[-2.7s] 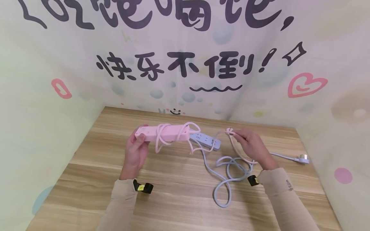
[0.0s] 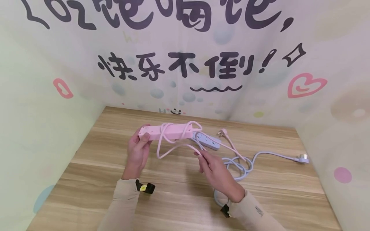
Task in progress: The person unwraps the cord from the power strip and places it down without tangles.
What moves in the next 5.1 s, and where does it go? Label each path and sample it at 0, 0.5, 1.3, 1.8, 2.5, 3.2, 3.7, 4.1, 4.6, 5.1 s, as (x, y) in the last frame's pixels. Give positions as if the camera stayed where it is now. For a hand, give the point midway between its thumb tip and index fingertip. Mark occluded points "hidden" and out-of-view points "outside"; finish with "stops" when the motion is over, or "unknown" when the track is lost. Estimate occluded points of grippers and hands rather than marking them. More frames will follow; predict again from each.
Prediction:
pink power strip with cord: (166, 132) (168, 132) (169, 136) (170, 139) (169, 143) (165, 134) (166, 131) (166, 132) (167, 133) (167, 139)
right hand: (195, 156) (197, 160) (210, 138) (225, 114) (228, 107) (218, 133) (213, 157) (213, 159) (229, 137) (249, 111)

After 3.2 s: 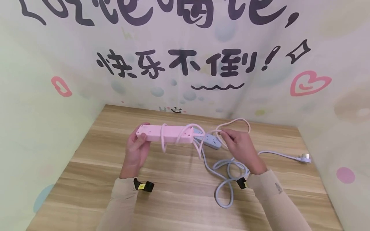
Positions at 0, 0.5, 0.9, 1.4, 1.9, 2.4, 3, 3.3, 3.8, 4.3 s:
pink power strip with cord: (165, 134) (166, 131) (166, 131) (167, 133) (167, 139) (165, 145) (164, 142) (164, 138) (164, 135) (163, 135)
right hand: (219, 133) (214, 158) (214, 160) (231, 137) (252, 111) (252, 106) (245, 116) (240, 125) (230, 138) (222, 138)

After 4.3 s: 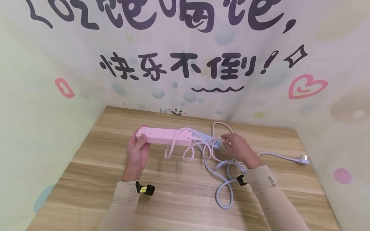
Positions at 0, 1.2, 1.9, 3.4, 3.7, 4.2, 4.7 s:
pink power strip with cord: (164, 136) (162, 132) (164, 132) (157, 145) (160, 148) (165, 152) (168, 152)
left hand: (147, 130) (145, 127) (147, 128) (143, 140) (145, 145) (153, 153) (157, 157)
right hand: (222, 139) (199, 151) (213, 143) (236, 141) (235, 142) (233, 145) (233, 145)

